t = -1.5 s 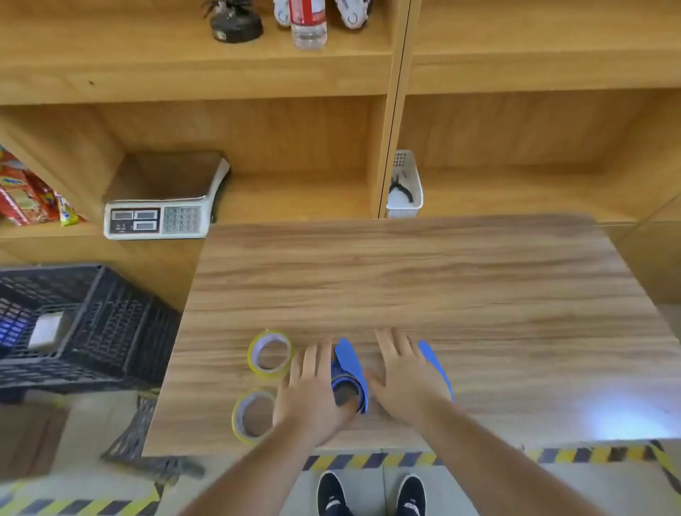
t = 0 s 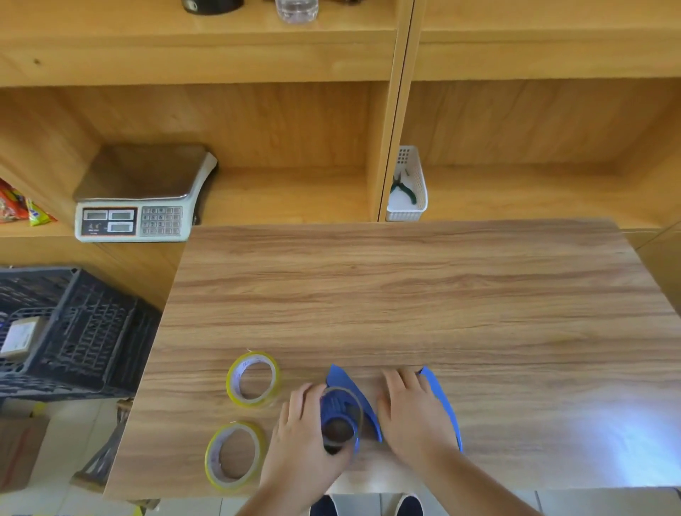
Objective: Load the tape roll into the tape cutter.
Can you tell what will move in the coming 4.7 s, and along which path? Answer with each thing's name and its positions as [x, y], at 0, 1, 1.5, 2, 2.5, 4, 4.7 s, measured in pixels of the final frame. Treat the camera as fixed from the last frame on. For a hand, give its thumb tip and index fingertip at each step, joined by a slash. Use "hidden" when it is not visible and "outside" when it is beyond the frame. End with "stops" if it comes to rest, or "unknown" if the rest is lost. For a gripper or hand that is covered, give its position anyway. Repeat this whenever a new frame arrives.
blue tape cutter: [438, 404] [438, 404] [438, 404] [438, 404] [447, 423] [440, 420] [440, 420]
red-printed empty tape core: [339, 417] [336, 304] stops
nearly empty white tape roll: hidden [428, 435] [428, 435] [432, 437] [430, 446] [421, 309] [419, 310]
left hand: [353, 446]/[329, 385] [347, 319]/[325, 286] [404, 380]/[383, 326] [463, 467]/[415, 402] [437, 471]/[415, 406] [430, 325]/[409, 285] [283, 394]/[235, 362]
right hand: [383, 391]/[385, 373] [396, 334]/[412, 303] [436, 380]/[448, 349] [459, 445]/[455, 420] [481, 442]/[469, 412] [457, 330]/[473, 304] [339, 392]/[351, 353]

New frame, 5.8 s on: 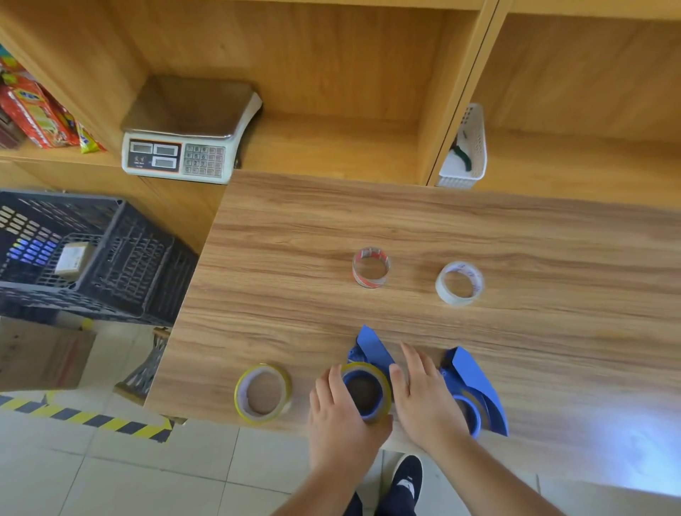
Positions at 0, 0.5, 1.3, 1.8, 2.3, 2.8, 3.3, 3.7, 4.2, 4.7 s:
blue tape cutter: [470, 394] [470, 394] [470, 394] [470, 394] [457, 392] [456, 392] [448, 392] [446, 391] [458, 401] [458, 401]
yellow tape roll: [263, 393] [263, 393] [262, 394] [277, 385] [417, 414] [455, 417] [445, 415] [448, 417] stops
left hand: [394, 420]/[341, 371] [396, 411]/[342, 370] [282, 414]/[223, 372] [288, 413]/[255, 358] [447, 458]/[405, 380] [496, 454]/[444, 390] [487, 446]/[436, 390] [469, 452]/[426, 396] [358, 384]/[330, 362] [355, 387]/[350, 378]
right hand: [395, 364]/[404, 339] [405, 369]/[411, 346] [299, 384]/[313, 351] [323, 375]/[335, 344] [477, 393]/[482, 367] [526, 407]/[514, 386] [504, 409]/[500, 386] [469, 390]/[473, 364] [384, 372]/[405, 345] [367, 387]/[390, 357]

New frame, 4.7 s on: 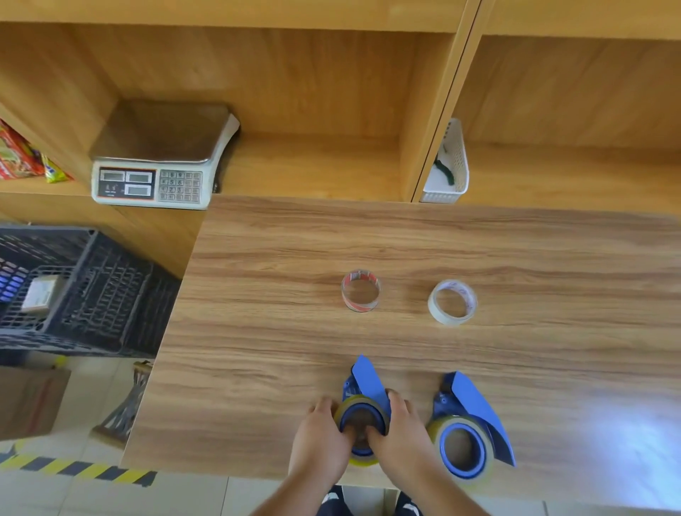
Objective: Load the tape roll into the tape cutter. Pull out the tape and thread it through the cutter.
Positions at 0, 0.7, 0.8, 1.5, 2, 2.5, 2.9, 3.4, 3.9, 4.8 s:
blue tape cutter: [364, 404] [464, 364] [488, 367] [637, 489] outside outside outside outside outside outside
yellow tape roll: [361, 429] [442, 394] [463, 403] outside outside outside outside outside outside outside
left hand: [353, 424]/[347, 414] [442, 401]/[424, 368] [459, 417]/[451, 383] unknown
right hand: [366, 424]/[387, 387] [460, 392]/[446, 360] [480, 399]/[463, 369] outside/[535, 487] outside outside outside outside outside outside

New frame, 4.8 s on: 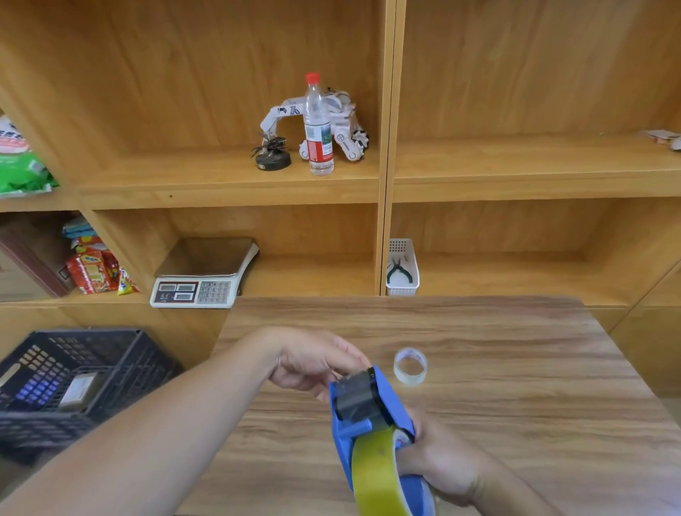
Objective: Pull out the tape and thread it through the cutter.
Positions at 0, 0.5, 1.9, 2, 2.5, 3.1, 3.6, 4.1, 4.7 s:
blue tape cutter: [375, 431] [343, 436] [331, 451] stops
blue tape cutter: [426, 469] [426, 469] [426, 469] [426, 469] [424, 466] [421, 465] [438, 407] [443, 383] [458, 395]
yellow tape roll: [389, 479] [336, 469] [325, 465] stops
yellow tape roll: [418, 483] [418, 483] [418, 483] [418, 483] [419, 483] [420, 482] [435, 424] [456, 416] [475, 438]
left hand: [366, 381]/[372, 384] [302, 401]/[304, 411] [314, 446]/[309, 444] [313, 446]/[306, 439] [413, 463]/[398, 447] [413, 465]/[410, 458] [420, 402]/[417, 396] [464, 404]/[458, 367] [490, 404]/[480, 409]
right hand: [377, 463]/[359, 435] [344, 460]/[336, 447] [333, 455]/[341, 432] [333, 451]/[347, 429] [432, 454]/[452, 430] [432, 465]/[439, 451] [448, 421]/[441, 399] [467, 416]/[437, 399] [483, 438]/[445, 418]

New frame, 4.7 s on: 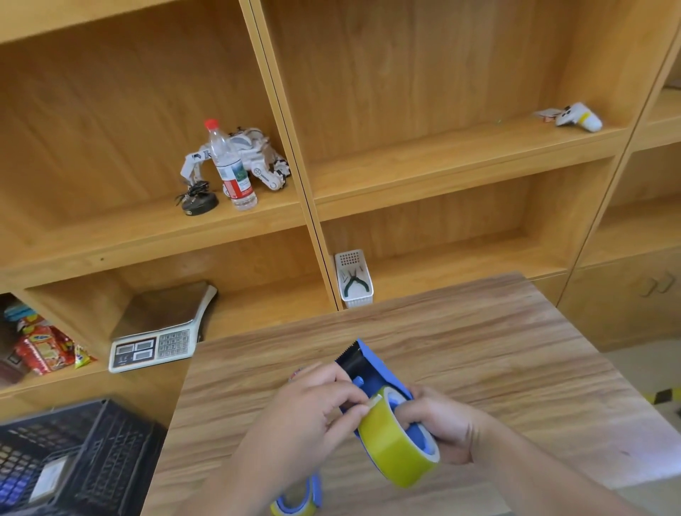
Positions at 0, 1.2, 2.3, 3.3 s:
blue tape cutter: [385, 398] [385, 409] [384, 435] [377, 469]
yellow tape roll: [398, 437] [407, 451] [391, 471] [378, 494]
left hand: [369, 405]/[368, 411] [342, 334]/[337, 344] [337, 393]/[344, 393] [361, 487]/[354, 479]
right hand: [394, 437]/[363, 425] [407, 449]/[381, 438] [399, 473]/[379, 457] [384, 478]/[383, 463]

